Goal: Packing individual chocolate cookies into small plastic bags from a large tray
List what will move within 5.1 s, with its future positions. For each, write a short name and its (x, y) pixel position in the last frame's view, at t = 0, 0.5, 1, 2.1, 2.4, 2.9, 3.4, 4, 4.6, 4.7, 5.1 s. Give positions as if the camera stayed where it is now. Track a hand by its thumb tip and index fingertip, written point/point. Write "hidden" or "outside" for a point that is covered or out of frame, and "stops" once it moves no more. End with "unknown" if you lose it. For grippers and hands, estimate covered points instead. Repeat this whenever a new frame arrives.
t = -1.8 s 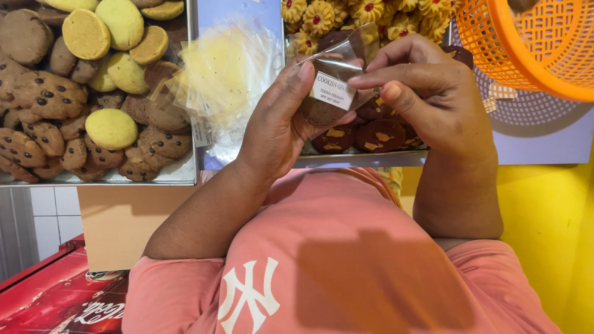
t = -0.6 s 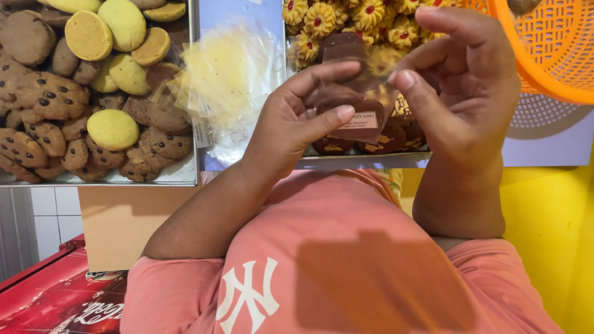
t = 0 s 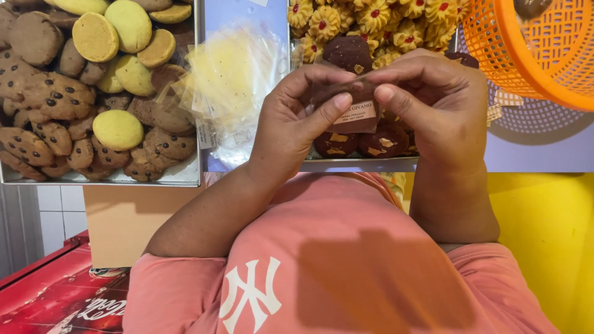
bagged chocolate cookie with label: (351, 107) (358, 110) (362, 118) (366, 130) (365, 131) (365, 137) (364, 138) (357, 131) (356, 117) (358, 115) (368, 89)
left hand: (348, 101)/(347, 80) (341, 92)/(340, 86) (347, 103)/(350, 88) (346, 112)/(343, 106) (344, 112)/(336, 112) (352, 140)/(333, 104) (346, 133)/(339, 107) (338, 118)/(333, 104) (341, 102)/(339, 77) (338, 97)/(339, 72) (357, 115)/(348, 75)
right hand: (377, 88)/(377, 75) (383, 89)/(384, 72) (370, 96)/(373, 77) (376, 105)/(371, 97) (385, 108)/(364, 107) (389, 110)/(365, 115) (395, 112)/(365, 120) (394, 125)/(362, 113) (388, 122)/(367, 110) (389, 118)/(369, 107) (379, 102)/(390, 61)

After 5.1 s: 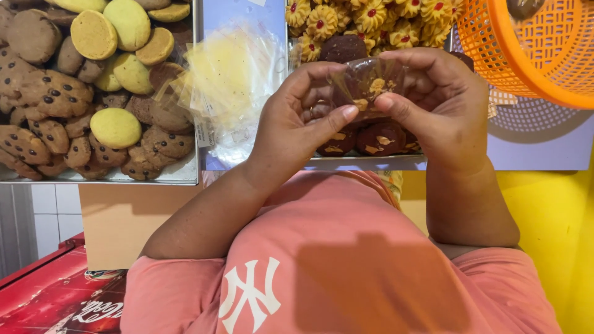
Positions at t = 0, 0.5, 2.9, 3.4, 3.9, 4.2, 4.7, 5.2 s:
bagged chocolate cookie with label: (366, 87) (357, 94) (537, 37) stops
left hand: (354, 112)/(346, 73) (325, 83)/(323, 84) (260, 68)/(255, 63) (286, 91)/(282, 67) (292, 95)/(286, 75) (277, 87)/(278, 68) (252, 62)/(242, 39) (271, 80)/(258, 84)
right hand: (376, 99)/(387, 59) (366, 107)/(377, 65) (498, 78)/(481, 96) (423, 100)/(420, 93) (404, 101)/(399, 96) (404, 101)/(399, 97) (394, 107)/(390, 99) (293, 123)/(278, 109)

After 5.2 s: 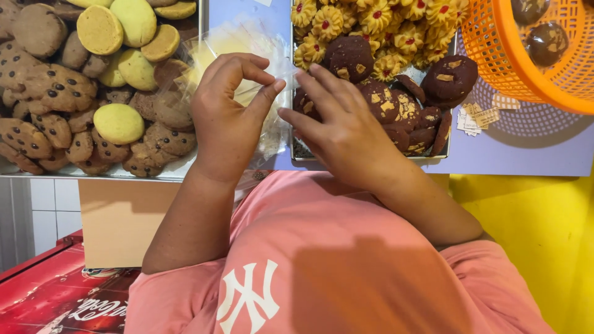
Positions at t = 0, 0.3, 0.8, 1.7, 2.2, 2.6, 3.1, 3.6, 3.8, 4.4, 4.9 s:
small clear plastic bag: (260, 97) (243, 85) (251, 89) (329, 118) (344, 100) (340, 111) (342, 113) (355, 102) (361, 101) (360, 122) (357, 106)
left hand: (280, 80)/(267, 84) (240, 65)/(226, 69) (255, 66)/(238, 53) (321, 93)/(318, 82) (338, 108)/(335, 77) (348, 118)/(340, 79) (349, 123)/(348, 74) (344, 106)/(360, 72) (339, 100)/(364, 72) (349, 106)/(381, 89) (344, 99)/(353, 93)
right hand: (300, 124)/(285, 110) (287, 122)/(280, 110) (334, 109)/(337, 93) (380, 114)/(392, 69) (362, 106)/(409, 55) (357, 126)/(361, 100) (353, 125)/(363, 113) (365, 111)/(369, 103) (374, 128)/(355, 93) (354, 178)/(333, 113) (363, 106)/(362, 86)

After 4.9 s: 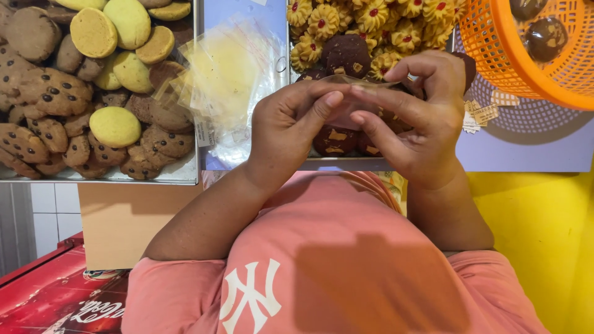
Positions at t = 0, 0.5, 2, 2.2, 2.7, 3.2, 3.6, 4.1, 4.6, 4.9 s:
small clear plastic bag: (351, 104) (349, 97) (353, 98) (341, 92) (334, 91) (335, 86) (336, 84) (336, 90) stops
chocolate cookie with almond flakes: (462, 70) (462, 70) (462, 70) (462, 70) (451, 73) (447, 74) (462, 53) (407, 77) (395, 71) (392, 76)
left hand: (337, 97)/(347, 91) (339, 100)/(329, 97) (337, 95)/(340, 90) (326, 84)/(330, 80) (313, 77)/(319, 74) (314, 72)/(318, 70) (317, 71)/(320, 69) (319, 76)/(320, 73) (322, 78)/(325, 75) (329, 80)/(332, 76)
right hand: (357, 105)/(356, 84) (352, 107)/(355, 98) (342, 150)/(321, 112) (377, 134)/(361, 96) (462, 100)/(454, 63) (461, 89)/(454, 60) (491, 58)/(486, 40) (441, 81)/(430, 66) (424, 75)/(416, 62) (415, 77)/(406, 63)

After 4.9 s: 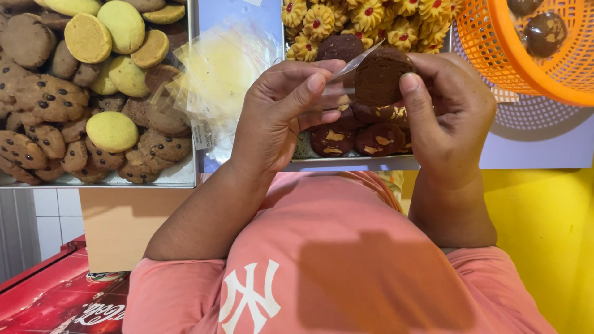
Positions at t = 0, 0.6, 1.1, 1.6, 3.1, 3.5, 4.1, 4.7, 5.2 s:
small clear plastic bag: (334, 91) (342, 83) (339, 82) (332, 94) (322, 80) (327, 80) (326, 85) (331, 89) (326, 94)
chocolate cookie with almond flakes: (384, 77) (363, 83) (335, 87) (323, 102) (311, 84) (317, 86) (316, 89) (322, 93) (316, 98)
small white printed label: hidden hidden hidden hidden hidden hidden hidden (418, 88) (363, 89)
left hand: (322, 81)/(326, 77) (330, 78)/(343, 59) (311, 68)/(339, 54) (297, 60)/(343, 50) (283, 61)/(309, 50) (290, 67)/(313, 52) (294, 69)/(314, 56) (307, 78)/(322, 61) (307, 83)/(326, 66)
right hand: (409, 77)/(400, 63) (390, 70)/(393, 47) (403, 65)/(386, 59) (385, 90)/(356, 75) (499, 71)/(498, 66) (507, 122)/(489, 96) (494, 123)/(491, 115) (435, 91)/(447, 76) (376, 88)/(383, 76)

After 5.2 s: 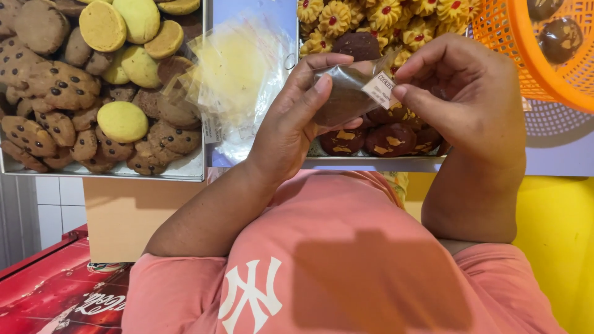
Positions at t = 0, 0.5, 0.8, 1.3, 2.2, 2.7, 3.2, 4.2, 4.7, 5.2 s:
small clear plastic bag: (345, 93) (348, 92) (348, 92) (347, 90) (344, 89) (345, 81) (348, 77) (362, 103) (359, 110) (352, 117)
chocolate cookie with almond flakes: (338, 96) (341, 97) (340, 97) (339, 96) (338, 93) (336, 88) (336, 88) (353, 112) (356, 123) (351, 127)
small white printed label: (381, 89) (365, 83) (360, 87) (357, 86) (347, 91) (336, 96) (338, 99) (367, 125) (358, 128) (351, 132)
left hand: (328, 81)/(346, 64) (332, 82)/(348, 61) (329, 78)/(346, 60) (325, 77)/(342, 58) (343, 89)/(343, 55) (341, 91)/(334, 54) (332, 88)/(330, 43) (363, 114)/(367, 71) (341, 85)/(356, 83) (346, 97)/(358, 92)
right hand: (394, 88)/(403, 76) (372, 85)/(394, 58) (369, 91)/(392, 60) (398, 67)/(393, 40) (365, 92)/(377, 41) (386, 70)/(411, 20) (370, 85)/(421, 7) (391, 98)/(442, 17) (394, 93)/(447, 15) (367, 89)/(366, 81)

